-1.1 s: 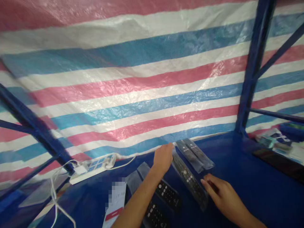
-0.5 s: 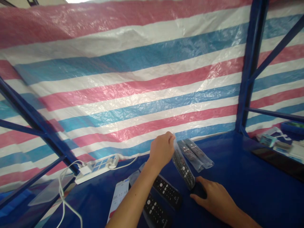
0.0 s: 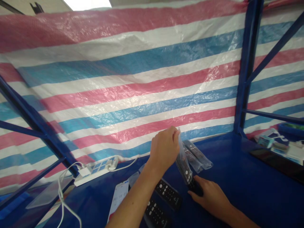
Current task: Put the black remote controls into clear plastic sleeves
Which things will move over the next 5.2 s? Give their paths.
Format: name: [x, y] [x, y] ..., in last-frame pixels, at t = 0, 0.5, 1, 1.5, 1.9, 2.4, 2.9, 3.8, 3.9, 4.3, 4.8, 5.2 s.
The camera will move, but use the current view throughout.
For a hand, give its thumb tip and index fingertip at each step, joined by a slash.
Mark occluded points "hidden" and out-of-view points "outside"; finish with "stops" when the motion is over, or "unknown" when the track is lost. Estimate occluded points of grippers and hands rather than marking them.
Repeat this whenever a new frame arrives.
black remote control: [189, 177] [201, 157] [177, 169] [173, 175] [175, 176] stops
clear plastic sleeve: [183, 161] [163, 146] [165, 171] [163, 173] [167, 167] stops
black remote control: [192, 158] [192, 158] [192, 158] [192, 158] [188, 155] [191, 167] [193, 168] [201, 169] [202, 171] [204, 173] [209, 148] [181, 158]
clear plastic sleeve: [193, 160] [193, 160] [193, 160] [193, 160] [188, 155] [193, 171] [195, 171] [198, 155] [199, 153] [196, 142] [180, 154] [173, 161]
left hand: [178, 131]/[177, 138] [145, 133]/[147, 138] [155, 157]/[156, 162] [154, 157]/[155, 160] [162, 152]/[162, 153] [179, 151]/[177, 152] [179, 150]/[178, 149] [185, 128]/[187, 132] [187, 126]/[188, 130] [183, 116]/[184, 120] [162, 137]/[163, 141] [159, 149]/[161, 150]
right hand: [192, 189]/[193, 187] [203, 173]/[207, 179] [187, 180]/[191, 181] [181, 186]/[186, 185] [196, 166]/[194, 167] [201, 171]/[209, 183] [206, 172]/[213, 186] [203, 185]/[204, 180] [202, 185]/[204, 181] [205, 182]/[206, 183] [210, 163]/[214, 167] [191, 170]/[193, 171]

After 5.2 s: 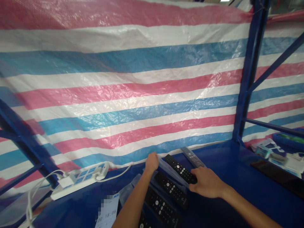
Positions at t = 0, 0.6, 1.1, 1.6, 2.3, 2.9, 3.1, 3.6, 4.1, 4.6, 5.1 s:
clear plastic sleeve: [172, 173] [175, 172] [174, 167] stops
black remote control: [193, 158] [194, 159] [199, 173] [204, 175] [213, 174] [218, 172] [226, 162] [193, 160] [191, 163] [193, 161] [208, 155]
clear plastic sleeve: [193, 159] [194, 159] [199, 173] [206, 177] [208, 163] [193, 131] [189, 137] [181, 160] [184, 164] [180, 160] [185, 158]
left hand: [156, 156]/[157, 157] [165, 151]/[165, 151] [184, 156]/[183, 155] [182, 155]/[182, 154] [192, 132]/[190, 136] [182, 107]/[181, 110] [167, 120]/[168, 125] [167, 148]/[168, 150] [171, 153]/[171, 153] [192, 170]/[190, 172] [197, 165]/[195, 166]
right hand: [192, 183]/[194, 184] [202, 170]/[203, 171] [209, 190]/[214, 201] [216, 180]/[223, 195] [215, 184]/[219, 184] [219, 188]/[223, 192] [226, 176]/[233, 182] [201, 171]/[202, 170] [200, 166]/[204, 167] [198, 168]/[202, 169] [210, 163]/[215, 167]

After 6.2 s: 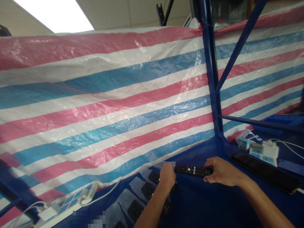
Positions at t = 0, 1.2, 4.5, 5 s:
black remote control: [156, 179] [156, 179] [156, 184] [173, 171]
black remote control: [193, 170] [182, 171] [181, 162] [181, 162]
clear plastic sleeve: [159, 161] [164, 159] [181, 162] [181, 162]
left hand: [169, 169]/[172, 170] [178, 172]/[182, 171] unknown
right hand: [206, 178]/[209, 176] [188, 177]/[193, 177] [171, 190]/[176, 188] [184, 180]/[189, 182]

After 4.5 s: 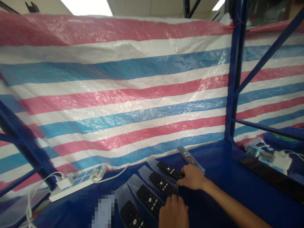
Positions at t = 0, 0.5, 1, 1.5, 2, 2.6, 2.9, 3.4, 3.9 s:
black remote control: [171, 171] [185, 164] [186, 163] [186, 164] [186, 164] [189, 166] [190, 165] [197, 171] [191, 175]
right hand: [180, 180]/[184, 180] [192, 173]/[197, 176] [195, 173]/[199, 176] [195, 174]/[200, 177] [195, 174]/[199, 177] [199, 175]/[203, 177] [200, 174]/[204, 176] [213, 181]/[216, 181] [206, 186]/[209, 185]

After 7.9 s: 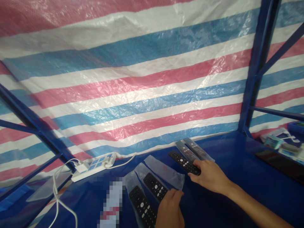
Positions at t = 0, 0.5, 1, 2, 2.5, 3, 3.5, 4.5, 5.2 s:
black remote control: [185, 163] [189, 167] [193, 179] [187, 180] [182, 180] [179, 178] [179, 179] [179, 174] [177, 181]
clear plastic sleeve: [165, 172] [163, 169] [156, 165] [153, 165] [150, 158] [149, 160] [149, 162] [143, 160] [149, 163]
left hand: [172, 204]/[185, 195] [176, 182]/[178, 184] [167, 173]/[170, 178] [164, 175]/[167, 176] [159, 178]/[165, 174] [151, 172]/[155, 172] [150, 176]/[156, 171] [144, 171]/[147, 172] [151, 178]/[157, 176]
right hand: [190, 171]/[194, 172] [197, 176]/[204, 178] [208, 187]/[213, 187] [200, 190]/[201, 188] [192, 189]/[195, 187] [192, 187]/[193, 187] [192, 189]/[193, 189] [187, 183]/[189, 183] [188, 189]/[189, 188]

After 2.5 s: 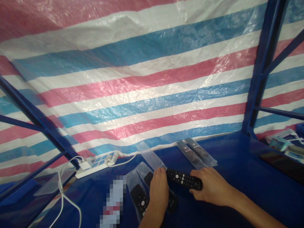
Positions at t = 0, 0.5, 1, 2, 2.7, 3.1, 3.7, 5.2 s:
black remote control: [183, 179] [180, 178] [180, 179] [180, 174] [178, 180] [177, 182] [177, 181] [173, 179]
clear plastic sleeve: [152, 157] [151, 159] [150, 160] [145, 159] [150, 161] [149, 162] [147, 161] [156, 166]
left hand: [160, 177]/[166, 174] [152, 171]/[156, 171] [151, 175]/[157, 170] [146, 169]/[148, 171] [152, 177]/[158, 175] [155, 179]/[160, 176] [153, 179]/[158, 177] [165, 187]/[172, 181]
right hand: [193, 189]/[196, 187] [193, 187]/[194, 187] [192, 189]/[194, 189] [188, 183]/[190, 183] [189, 189]/[190, 188] [187, 191]/[185, 188] [185, 190]/[181, 182] [182, 189]/[182, 188]

